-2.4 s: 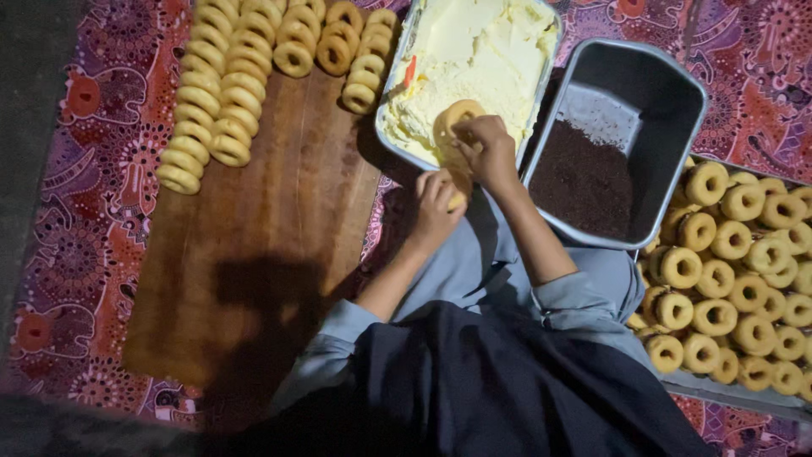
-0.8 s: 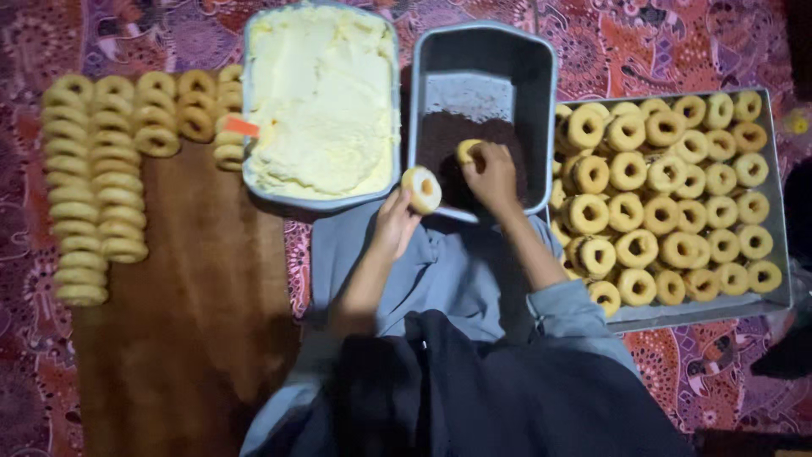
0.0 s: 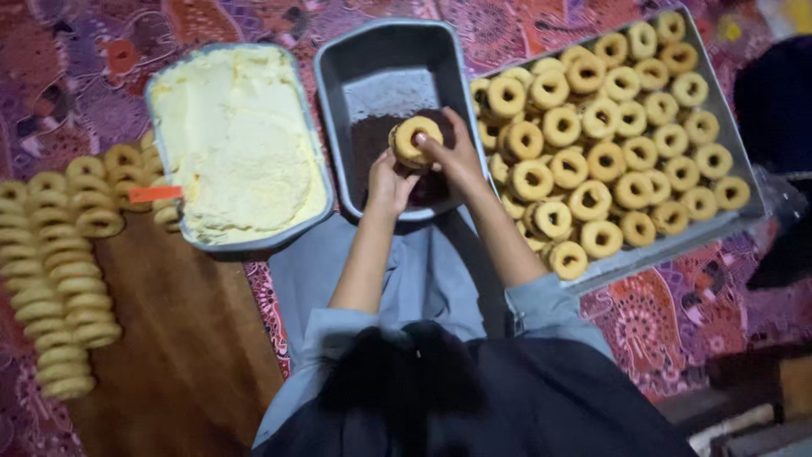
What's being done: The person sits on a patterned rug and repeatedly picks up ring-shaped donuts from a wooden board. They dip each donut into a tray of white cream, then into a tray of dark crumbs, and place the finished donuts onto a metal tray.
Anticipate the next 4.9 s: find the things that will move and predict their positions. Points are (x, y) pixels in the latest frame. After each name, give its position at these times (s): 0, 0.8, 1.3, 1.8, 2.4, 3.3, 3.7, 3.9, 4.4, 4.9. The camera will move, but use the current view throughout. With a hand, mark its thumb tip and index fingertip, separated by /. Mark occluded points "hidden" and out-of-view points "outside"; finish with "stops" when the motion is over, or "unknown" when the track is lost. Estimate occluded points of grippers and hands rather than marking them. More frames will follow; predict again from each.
golden ring donut: (417, 137) (651, 70) hidden hidden hidden hidden (596, 86) stops
golden ring donut: (409, 150) (648, 76) hidden hidden hidden hidden hidden hidden hidden hidden
golden ring donut: (99, 222) (99, 222) (85, 200) (239, 276) (184, 237) (206, 272) (369, 176) (410, 158) (388, 169) (639, 222)
golden ring donut: (93, 203) (93, 203) (80, 188) (237, 287) (217, 282) (221, 266) (333, 209) (371, 183) (383, 182) (631, 231)
left hand: (396, 151)/(408, 138) (227, 298)/(230, 296) (129, 191)/(93, 193) (259, 279)/(247, 267) (211, 274)/(240, 253) (227, 265)/(243, 238) (333, 208)/(341, 198) (380, 181)/(373, 175) (376, 177)/(387, 163) (326, 196)/(312, 178)
right hand: (425, 142)/(442, 114) (648, 61)/(696, 60) unknown

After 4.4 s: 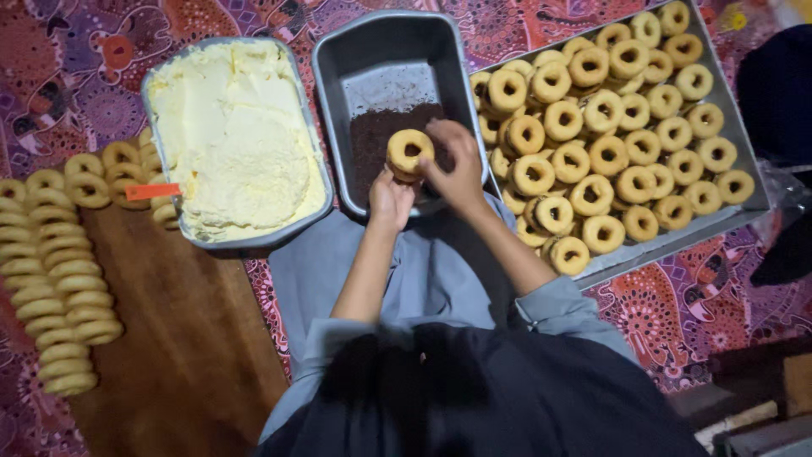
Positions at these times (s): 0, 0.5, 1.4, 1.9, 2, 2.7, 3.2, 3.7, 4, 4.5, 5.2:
golden ring donut: (410, 149) (660, 195) hidden hidden hidden hidden hidden hidden hidden hidden hidden
golden ring donut: (405, 163) (652, 205) hidden hidden hidden hidden hidden hidden hidden hidden hidden
golden ring donut: (98, 331) (98, 331) (89, 335) (244, 300) (255, 270) (206, 217) (187, 279) (375, 156) (405, 148) (376, 135) (658, 57)
golden ring donut: (93, 315) (93, 315) (90, 328) (254, 318) (243, 314) (247, 264) (231, 268) (335, 184) (365, 130) (371, 148) (653, 68)
left hand: (391, 161)/(402, 147) (344, 182)/(329, 164) (115, 305)/(101, 325) (263, 301)/(259, 296) (246, 296)/(245, 295) (239, 261)/(253, 245) (228, 266)/(245, 240) (331, 185)/(343, 178) (373, 142)/(368, 140) (365, 145)/(381, 134) (289, 225)/(282, 213)
right hand: (428, 151)/(434, 127) (660, 199)/(671, 196) (547, 171)/(566, 159) (267, 274)/(273, 271) (284, 260)/(301, 248) (253, 239)/(240, 229) (251, 257)/(233, 249) (388, 167)/(385, 158) (425, 153)/(422, 144) (394, 144)/(398, 116) (671, 57)/(663, 54)

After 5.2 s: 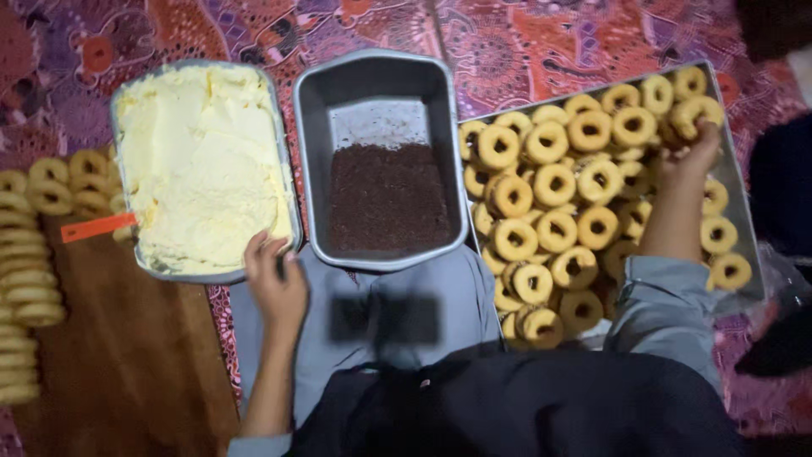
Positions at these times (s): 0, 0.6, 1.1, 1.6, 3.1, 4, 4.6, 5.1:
golden ring donut: (695, 117) hidden hidden hidden (660, 131) stops
golden ring donut: (15, 394) (15, 394) (59, 410) (207, 328) (400, 206) (571, 182) (622, 175) hidden
golden ring donut: (14, 377) (14, 377) (58, 424) (216, 344) (359, 189) (562, 191) (623, 185) hidden
left hand: (288, 257)/(282, 244) (111, 364)/(69, 395) (71, 389)/(60, 412) (231, 315)/(231, 309) (369, 192)/(366, 179) (378, 214)/(365, 188) (180, 340)/(166, 337) (77, 294)/(56, 313)

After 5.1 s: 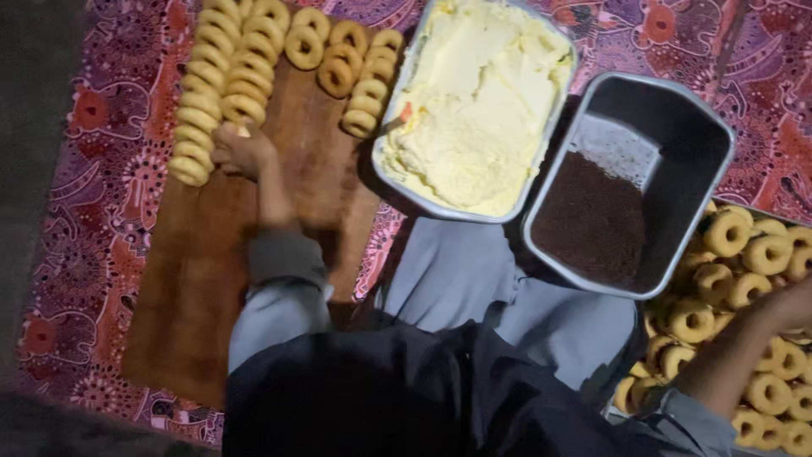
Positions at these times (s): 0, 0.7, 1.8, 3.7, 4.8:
golden ring donut: (236, 132) (404, 253) (501, 238) (801, 370) hidden
golden ring donut: (242, 113) (400, 253) (469, 248) (793, 378) hidden
golden ring donut: (188, 170) (188, 170) (188, 170) (188, 170) (427, 242)
golden ring donut: (192, 154) (192, 154) (192, 154) (192, 154) (390, 270)
left hand: (250, 126)/(224, 133) (391, 224)/(395, 221) (442, 220)/(464, 210) (256, 225)/(227, 225) (391, 246)/(386, 232)
right hand: (792, 257)/outside (420, 263)/(431, 237) (492, 246)/(497, 228) (781, 339)/outside (433, 234)/(446, 226)

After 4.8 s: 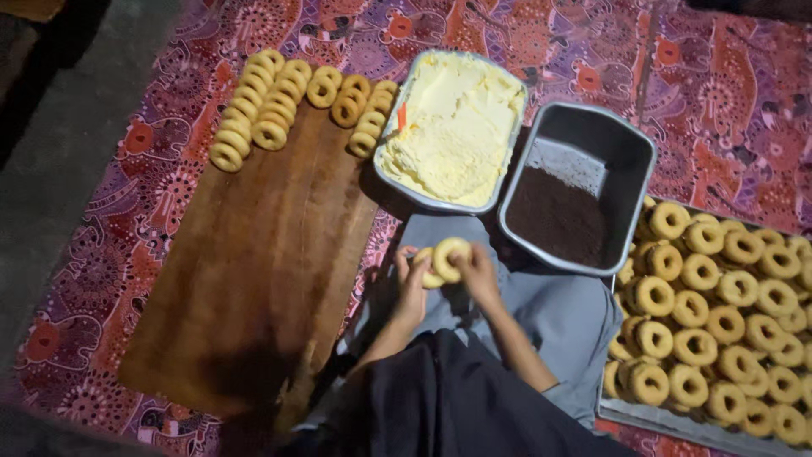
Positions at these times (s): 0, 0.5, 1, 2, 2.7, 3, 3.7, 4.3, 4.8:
golden ring donut: (452, 258) (449, 214) (446, 189) (629, 216) (668, 231) outside hidden hidden hidden
golden ring donut: (429, 268) (423, 254) (410, 237) (600, 191) (668, 233) (811, 362) hidden hidden hidden
golden ring donut: (269, 135) (269, 135) (269, 135) (269, 135) (269, 135) (269, 135) (269, 135) (260, 175) (471, 239)
golden ring donut: (274, 119) (274, 119) (274, 119) (274, 119) (274, 119) (274, 119) (274, 119) (256, 186) (434, 278)
left hand: (422, 262)/(416, 253) (399, 254)/(416, 253) (390, 248)/(410, 238) (555, 218)/(551, 208) (564, 233)/(574, 233) (498, 231)/(500, 218) (292, 194)/(254, 183) (260, 191)/(240, 198) (428, 255)/(425, 255)
right hand: (456, 250)/(465, 245) (444, 243)/(449, 236) (443, 229)/(441, 216) (602, 238)/(601, 231) (608, 250)/(615, 236) (788, 367)/(782, 365) (760, 359)/(769, 364) (659, 281)/(668, 274) (472, 239)/(479, 229)

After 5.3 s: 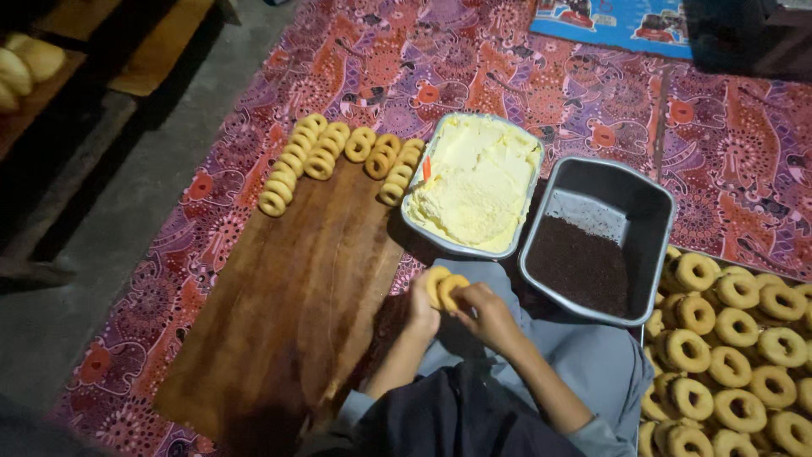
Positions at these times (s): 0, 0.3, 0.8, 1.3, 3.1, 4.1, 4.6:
golden ring donut: (453, 292) (438, 270) (438, 248) (462, 233) (766, 405) hidden hidden
golden ring donut: (436, 286) (424, 285) (425, 279) (427, 276) (749, 410) hidden hidden
golden ring donut: (318, 166) (318, 166) (318, 166) (318, 166) (318, 166) (318, 166) (302, 163)
left hand: (424, 271)/(437, 272) (409, 275)/(429, 270) (403, 276)/(424, 270) (407, 277)/(426, 267) (558, 289)/(558, 272) (325, 238)/(304, 235) (321, 168)/(300, 167)
right hand: (456, 315)/(456, 295) (442, 297)/(440, 278) (444, 274)/(442, 256) (457, 259)/(449, 242) (773, 429)/(763, 422) outside (696, 369)/(715, 364)

